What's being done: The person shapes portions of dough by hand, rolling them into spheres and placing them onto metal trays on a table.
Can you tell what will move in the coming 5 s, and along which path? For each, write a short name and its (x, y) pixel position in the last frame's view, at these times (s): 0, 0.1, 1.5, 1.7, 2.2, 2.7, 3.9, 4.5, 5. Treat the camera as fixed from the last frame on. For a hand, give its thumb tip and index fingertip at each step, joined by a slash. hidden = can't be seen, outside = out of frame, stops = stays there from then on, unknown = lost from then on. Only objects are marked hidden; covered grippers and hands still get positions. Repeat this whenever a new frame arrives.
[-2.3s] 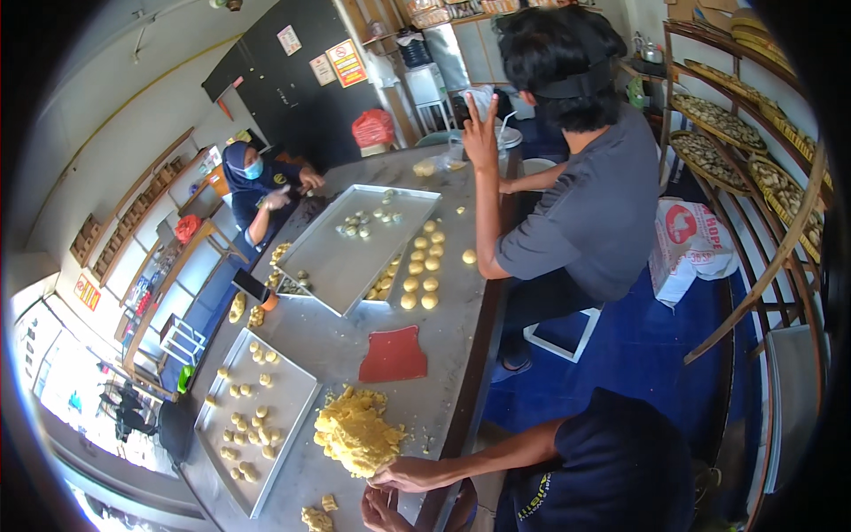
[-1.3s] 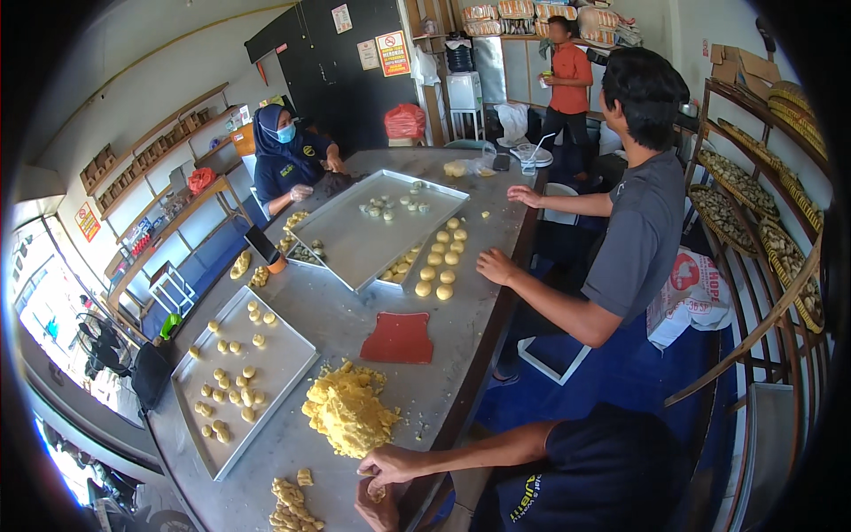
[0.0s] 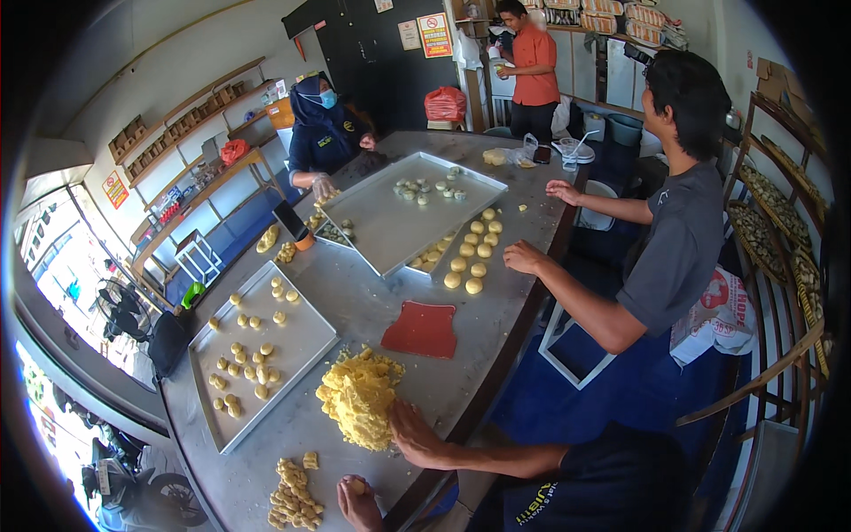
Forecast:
small dough portion: hidden hidden hidden hidden hidden hidden hidden (343, 474) (371, 478)
left hand: (349, 482)/(355, 481) (355, 481)/(359, 481) (321, 472)/(301, 453) (331, 469)/(311, 454) (314, 465)/(312, 460) (315, 463)/(313, 462) (354, 455)/(335, 450) (361, 462)/(346, 457) (366, 479)/(357, 475)
right hand: (396, 437)/(391, 406) (396, 435)/(390, 404) (384, 441)/(385, 404) (396, 426)/(392, 399) (407, 406)/(404, 400) (416, 406)/(404, 399) (427, 408)/(407, 399) (431, 418)/(414, 402) (433, 414)/(415, 406)

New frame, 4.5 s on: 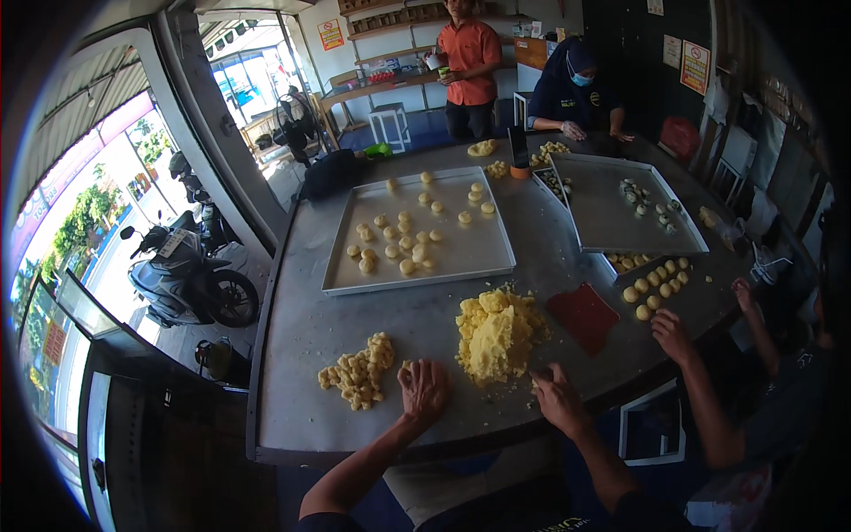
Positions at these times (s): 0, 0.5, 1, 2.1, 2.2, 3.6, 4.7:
small dough portion: (423, 382) (447, 403) (470, 391) (447, 408) (446, 409) (436, 404) (433, 404)
left hand: (447, 384)/(439, 371) (442, 401)/(436, 392) (464, 391)/(463, 387) (457, 398)/(451, 407) (456, 397)/(451, 408) (432, 390)/(443, 394) (427, 388)/(441, 401)
right hand: (537, 392)/(536, 369) (538, 391)/(532, 373) (478, 398)/(474, 379) (534, 380)/(553, 358) (542, 378)/(563, 356) (528, 307)/(523, 308) (486, 287)/(480, 283)

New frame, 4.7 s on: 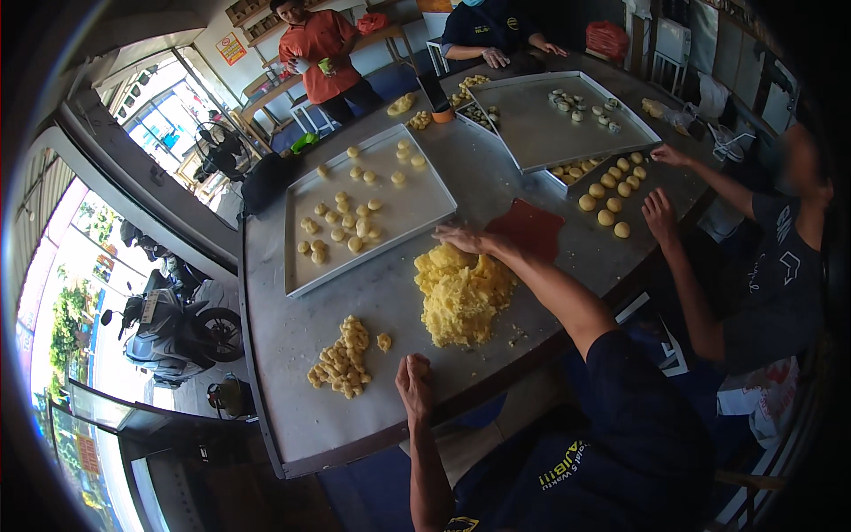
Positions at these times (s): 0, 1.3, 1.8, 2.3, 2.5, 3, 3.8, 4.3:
small dough lump: (384, 342) (384, 342) (384, 342) (384, 345) (395, 361) hidden hidden (421, 364)
left hand: (407, 356)/(426, 363) (408, 369)/(405, 364) (419, 370)/(410, 354) (396, 352)/(398, 336) (407, 363)/(409, 359) (415, 335)/(403, 328) (420, 343)/(403, 336) (419, 370)/(410, 365)
right hand: (438, 238)/(433, 235) (493, 268)/(489, 250) (508, 293)/(497, 259) (511, 296)/(506, 279) (516, 312)/(512, 287) (520, 314)/(514, 289) (524, 308)/(519, 295) (527, 296)/(521, 289)

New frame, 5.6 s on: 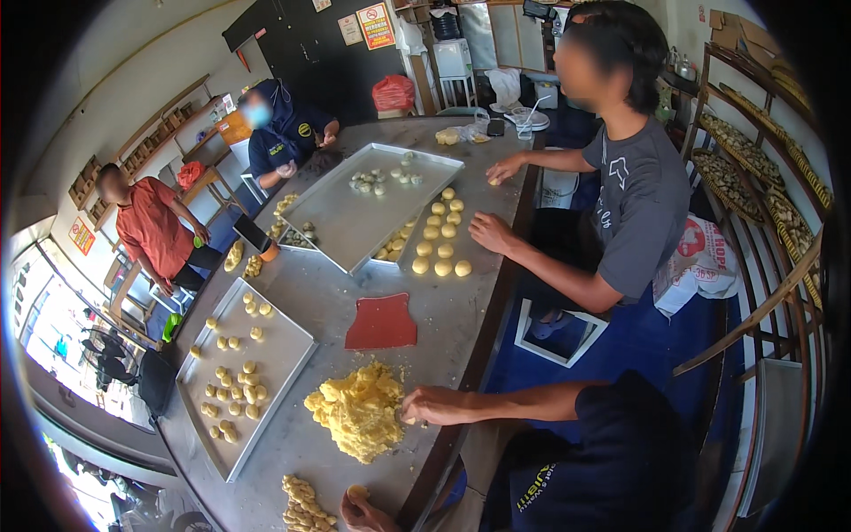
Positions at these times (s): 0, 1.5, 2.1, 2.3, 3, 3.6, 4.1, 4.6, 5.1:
small dough lump: (356, 495) (383, 451) (372, 474) (375, 475) (375, 481) (369, 491) (363, 493) (367, 488) hidden
left hand: (369, 495)/(374, 501) (382, 455)/(380, 452) (384, 468)/(374, 468) (387, 470)/(375, 468) (369, 467)/(376, 466) (372, 483)/(371, 480) (352, 493)/(350, 491) (363, 484)/(347, 477) (294, 484)/(290, 473)
right hand: (421, 415)/(408, 417) (387, 452)/(371, 441) (377, 480)/(367, 478) (379, 479)/(369, 479) (388, 428)/(376, 407) (411, 404)/(388, 394) (415, 402)/(390, 391) (418, 403)/(391, 387) (400, 393)/(382, 378)

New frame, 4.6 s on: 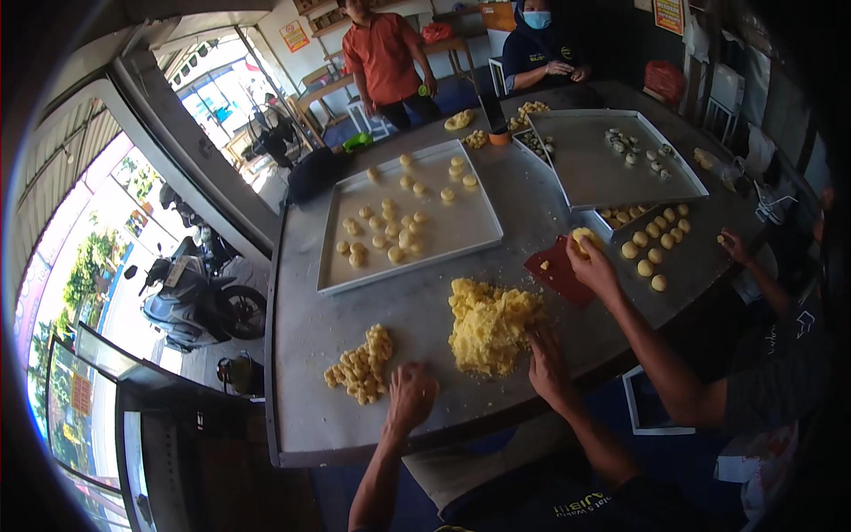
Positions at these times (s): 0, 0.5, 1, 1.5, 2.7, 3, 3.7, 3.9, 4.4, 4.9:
flattened dough wrapper: hidden hidden hidden hidden hidden hidden (434, 387) (432, 391) (427, 391) (471, 386)
left hand: (432, 381)/(424, 365) (370, 334)/(376, 323) (366, 322)/(364, 320) (377, 332)/(372, 323) (430, 351)/(416, 341) (433, 359)/(422, 343) (436, 388)/(424, 376) (426, 391)/(418, 385) (422, 391)/(421, 383) (463, 382)/(467, 374)
right hand: (536, 357)/(531, 327) (531, 337)/(531, 314) (513, 346)/(515, 333) (516, 353)/(513, 343) (519, 350)/(515, 339) (522, 348)/(520, 346) (546, 371)/(529, 363) (546, 376)/(530, 371) (477, 394)/(478, 392) (487, 389)/(474, 372)

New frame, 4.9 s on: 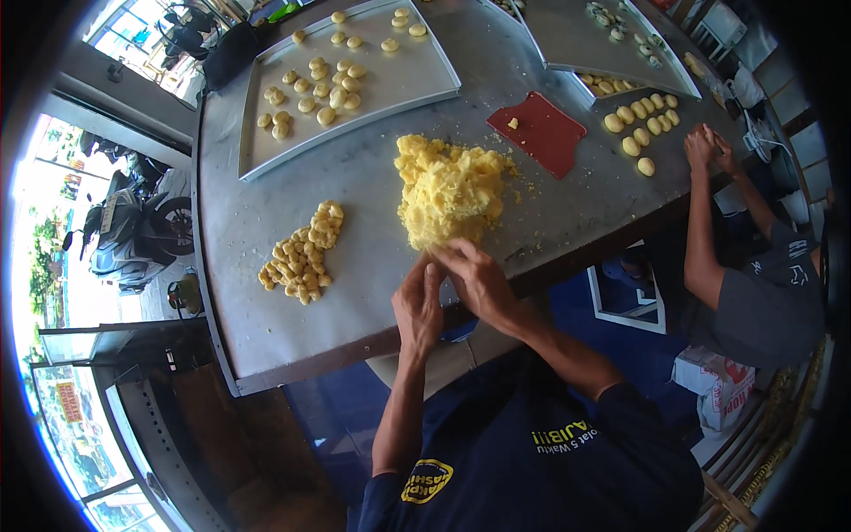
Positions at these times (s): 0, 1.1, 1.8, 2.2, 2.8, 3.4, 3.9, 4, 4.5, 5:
red plastic dough scraper: (539, 133) (539, 133) (539, 133) (527, 132) (577, 117) (533, 97) (558, 147) (549, 162) (578, 231) (518, 245)
flattened dough wrapper: (431, 267) (419, 282) (398, 278) (396, 278) (398, 284) (400, 276) (400, 264) (403, 260) (403, 274) (397, 275)
left hand: (421, 263)/(425, 252) (434, 276)/(426, 268) (400, 263)/(409, 271) (419, 264)/(414, 269) (417, 264)/(415, 275) (399, 259)/(413, 272) (395, 258)/(407, 253) (396, 257)/(408, 253) (395, 259)/(410, 268) (409, 258)/(408, 264)
right hand: (451, 270)/(434, 250) (435, 265)/(434, 243) (516, 137)/(521, 116) (532, 161)/(560, 114) (587, 117)/(599, 103) (544, 93)/(546, 91) (569, 147)/(575, 145) (579, 165)/(579, 157) (619, 213)/(594, 215) (547, 217)/(547, 219)

